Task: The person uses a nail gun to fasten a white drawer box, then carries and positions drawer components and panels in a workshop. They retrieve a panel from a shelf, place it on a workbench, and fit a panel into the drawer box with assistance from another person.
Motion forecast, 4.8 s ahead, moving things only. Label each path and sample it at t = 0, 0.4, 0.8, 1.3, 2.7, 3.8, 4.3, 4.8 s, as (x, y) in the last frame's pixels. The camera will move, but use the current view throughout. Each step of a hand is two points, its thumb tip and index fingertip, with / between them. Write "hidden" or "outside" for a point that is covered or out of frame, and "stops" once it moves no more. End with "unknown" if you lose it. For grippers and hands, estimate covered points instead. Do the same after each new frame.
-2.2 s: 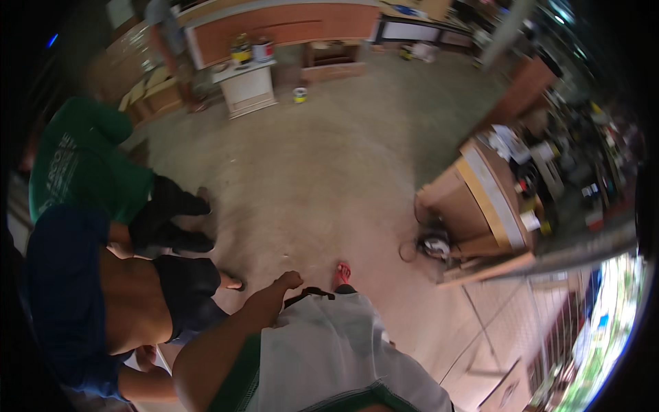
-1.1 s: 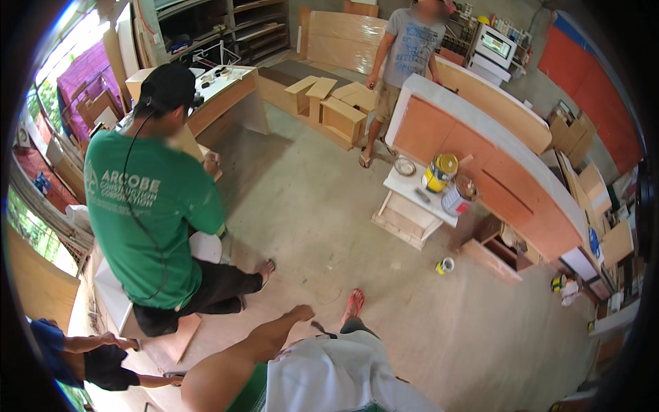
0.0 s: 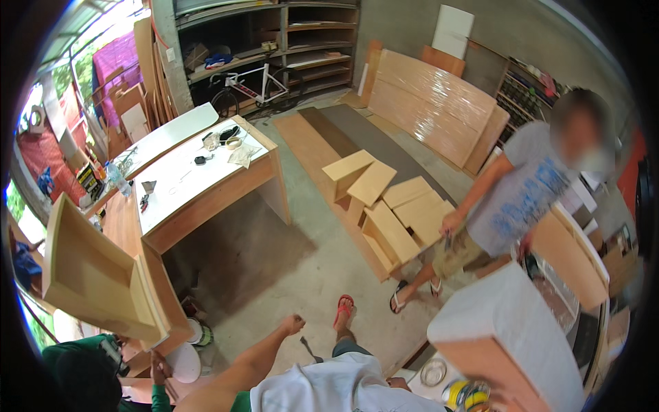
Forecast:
left hand: (305, 322)/(302, 325) (300, 278)/(296, 282) (298, 184)/(296, 189) (287, 128)/(288, 134) (300, 83)/(300, 84) (298, 79)/(299, 81) (284, 68)/(284, 71) (266, 43)/(267, 45)
right hand: (386, 378)/(384, 380) (394, 246)/(393, 249) (336, 159)/(336, 163) (350, 165)/(354, 168) (337, 81)/(338, 83) (310, 13)/(307, 16) (312, 23)/(309, 25) (317, 28)/(316, 29)

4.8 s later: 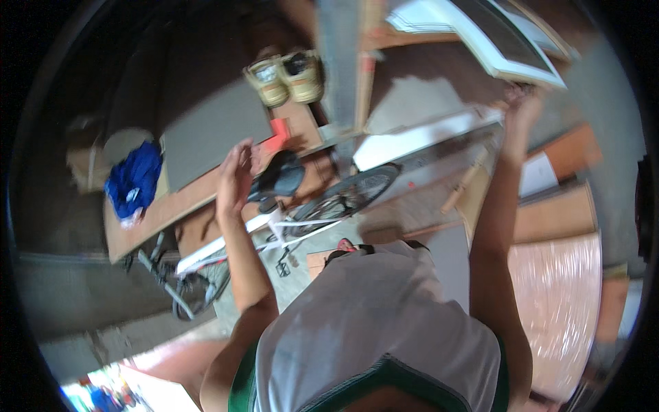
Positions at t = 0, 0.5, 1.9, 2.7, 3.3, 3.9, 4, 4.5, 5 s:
white laminated panel with handwritten marks: (536, 175) (536, 175) (536, 175) (536, 175) (536, 175) (534, 181) (531, 182) (523, 180) (511, 169)
left hand: (237, 150)/(249, 144) (215, 157)/(222, 159) (223, 143)/(232, 149) (489, 195)/(481, 191) (541, 174)/(543, 170) (539, 173)/(542, 171) (538, 175)/(539, 173) (529, 172)/(529, 173) (520, 153)/(520, 152)
right hand: (536, 86)/(524, 77) (549, 89)/(536, 79) (535, 93)/(516, 96) (518, 294)/(508, 291) (502, 251)/(501, 258) (518, 231)/(516, 232) (519, 229)/(517, 230) (523, 226)/(520, 225) (509, 221)/(504, 218)

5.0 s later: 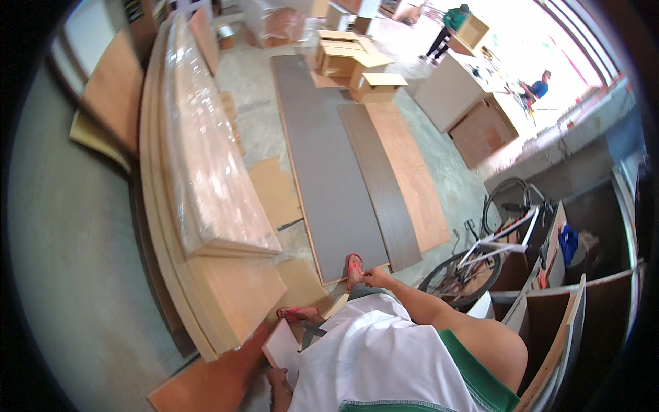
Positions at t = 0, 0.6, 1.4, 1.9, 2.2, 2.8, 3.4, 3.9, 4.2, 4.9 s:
white laminated panel with handwritten marks: (283, 348) (304, 293) (418, 133) (455, 117) (473, 107) (479, 101) (479, 94) (473, 92) (469, 92) (463, 87)
left hand: (287, 370)/(280, 372) (322, 296)/(312, 294) (421, 124)/(413, 120) (422, 112)/(421, 110) (430, 105)/(430, 107) (440, 103)/(434, 109) (428, 82)/(423, 91) (424, 73)/(421, 77) (426, 71)/(425, 73) (444, 67)/(443, 70)
right hand: (361, 277)/(363, 281) (418, 229)/(412, 239) (446, 171)/(429, 173) (492, 127)/(479, 115) (498, 104)/(488, 91) (497, 97)/(487, 87) (490, 78)/(481, 71) (484, 77)/(477, 72) (481, 80)/(473, 75) (484, 81)/(475, 77)

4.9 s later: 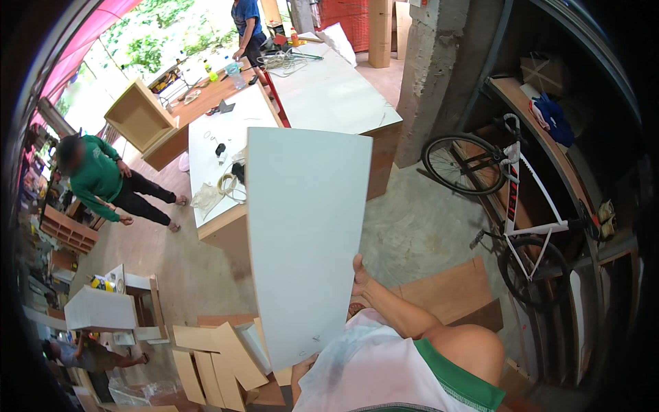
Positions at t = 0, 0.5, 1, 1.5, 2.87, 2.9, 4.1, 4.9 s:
white laminated panel with handwritten marks: (306, 242) (354, 224) (401, 282) (429, 277) (352, 109) (356, 111) hidden (355, 160)
left hand: (315, 345)/(311, 335) (286, 316)/(289, 305) (290, 298)/(300, 289) (316, 290)/(326, 283) (347, 148)/(352, 149) (350, 150)/(355, 151) (441, 331)/(440, 333) outside
right hand: (361, 255)/(324, 255) (391, 270)/(365, 247) (402, 330)/(393, 289) (431, 306)/(420, 276) (400, 231)/(395, 236) (408, 251)/(404, 257) (379, 378)/(372, 380) (386, 411)/(380, 410)

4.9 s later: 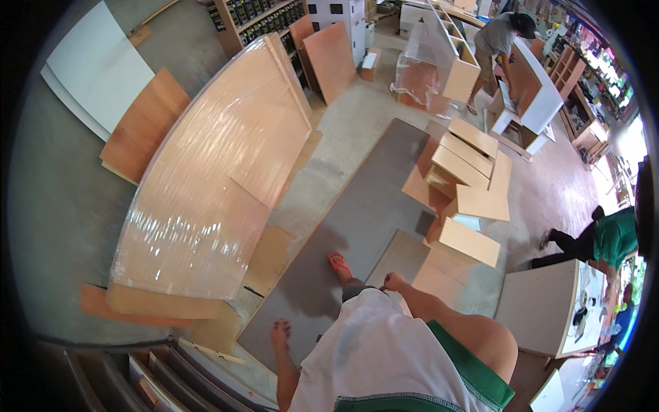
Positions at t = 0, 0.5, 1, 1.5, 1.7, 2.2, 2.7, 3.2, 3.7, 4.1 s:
left hand: (283, 322)/(284, 321) (263, 271)/(265, 271) (255, 235)/(258, 236) (222, 228)/(225, 231) (204, 190)/(205, 191) (138, 176)/(135, 178) (143, 184)/(141, 193) (147, 185)/(140, 191) (147, 183)/(140, 190) (131, 163)/(124, 165)
right hand: (379, 289)/(384, 285) (336, 215)/(339, 210) (329, 232)/(338, 230) (295, 191)/(303, 193) (249, 128)/(256, 133) (180, 113)/(181, 110) (187, 115)/(190, 111) (189, 117)/(190, 110) stops

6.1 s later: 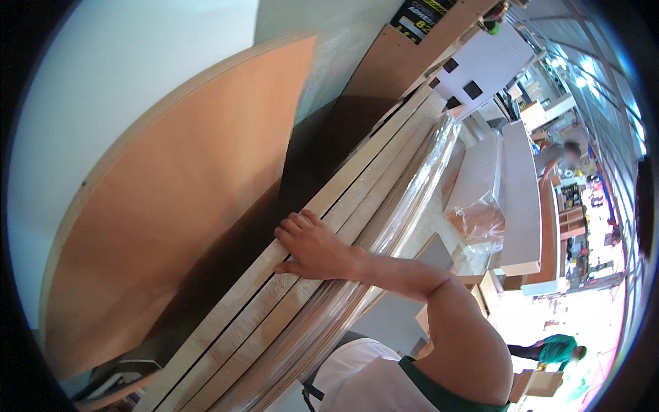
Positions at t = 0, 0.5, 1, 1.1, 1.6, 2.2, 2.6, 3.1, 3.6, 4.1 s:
right hand: (279, 269)/(280, 231) (267, 263)/(271, 228) (257, 254)/(258, 218) (256, 254)/(257, 218) (308, 271)/(301, 249) (451, 237)/(453, 235) (460, 316)/(455, 321) (445, 305)/(449, 309) (471, 287)/(471, 292) (464, 274)/(463, 276)

